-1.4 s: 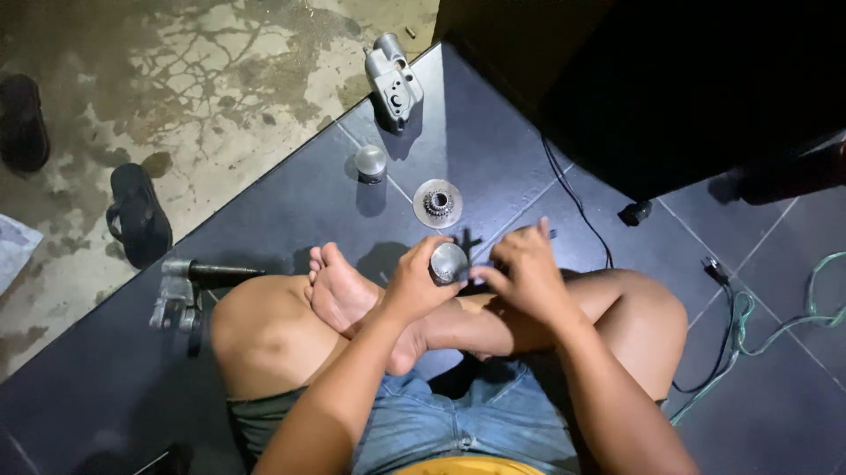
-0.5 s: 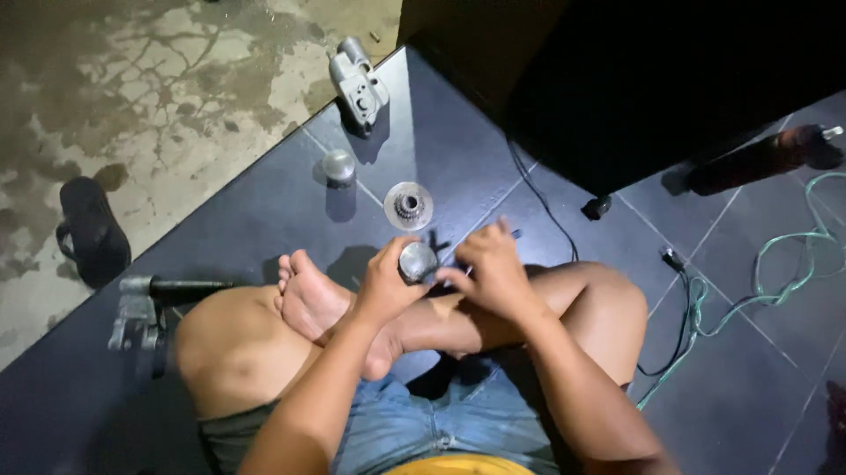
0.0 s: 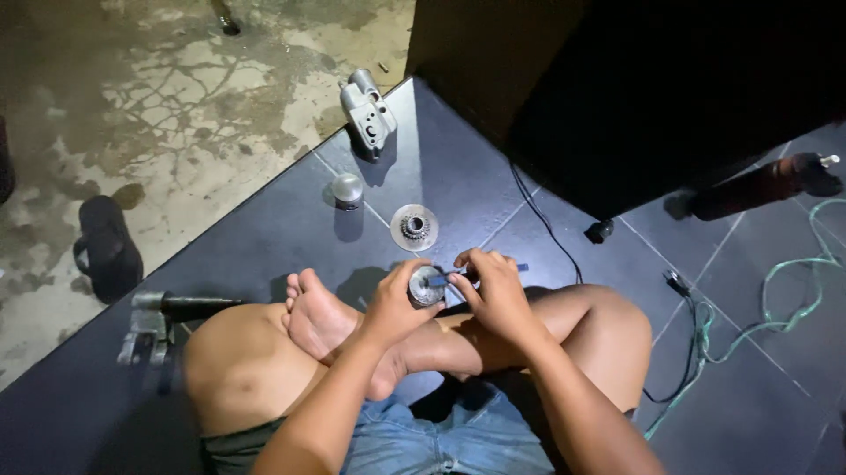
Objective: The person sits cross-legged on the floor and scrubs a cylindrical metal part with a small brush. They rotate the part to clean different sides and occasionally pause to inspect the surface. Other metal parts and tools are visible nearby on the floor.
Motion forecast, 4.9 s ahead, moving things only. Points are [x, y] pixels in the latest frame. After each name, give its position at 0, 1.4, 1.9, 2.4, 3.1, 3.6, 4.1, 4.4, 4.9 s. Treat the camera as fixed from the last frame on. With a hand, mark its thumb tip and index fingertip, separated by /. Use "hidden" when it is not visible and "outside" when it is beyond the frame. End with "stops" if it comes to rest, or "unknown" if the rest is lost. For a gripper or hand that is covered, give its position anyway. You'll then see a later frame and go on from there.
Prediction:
small blue brush: [465, 274] [435, 291] [437, 294] [442, 290] [447, 264] [460, 283] [461, 289] [469, 276] [458, 296]

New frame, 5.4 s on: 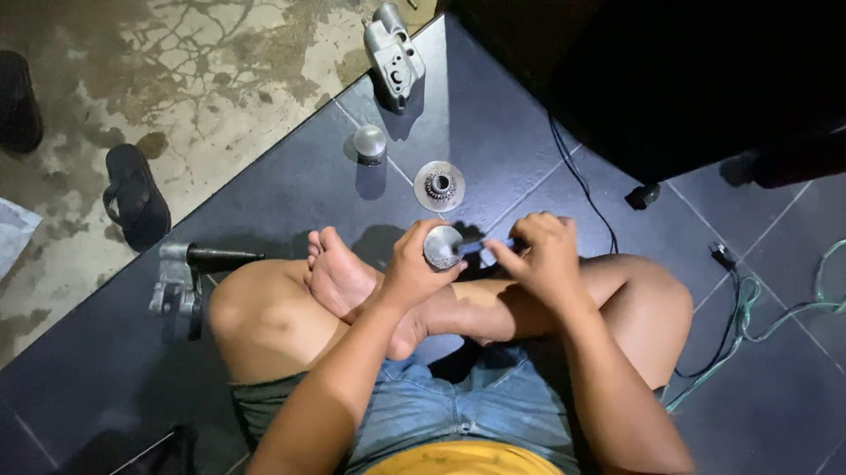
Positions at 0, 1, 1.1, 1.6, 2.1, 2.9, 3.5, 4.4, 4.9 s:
small blue brush: [502, 240] [498, 248] [500, 244] [502, 244] [503, 244] [496, 249] [494, 251] [489, 257] [492, 247]
right hand: [487, 247]/[516, 246] [485, 249]/[513, 250] [486, 246]/[516, 248] [491, 248]/[518, 247] [490, 248]/[517, 247] [484, 249]/[508, 250] [483, 252]/[508, 252] [480, 256]/[496, 257] [478, 247]/[492, 249]

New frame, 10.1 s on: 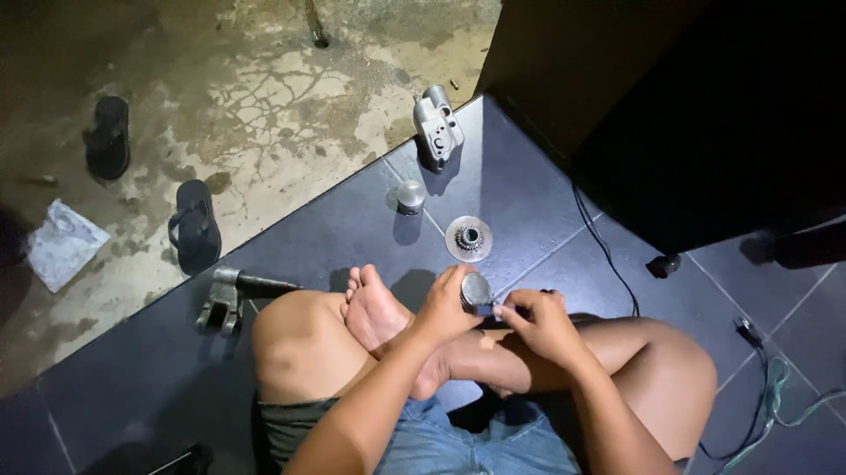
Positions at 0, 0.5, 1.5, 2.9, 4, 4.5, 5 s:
left hand: [486, 311]/[473, 270] [485, 312]/[474, 273] [478, 309]/[471, 272] [476, 306]/[458, 268] stops

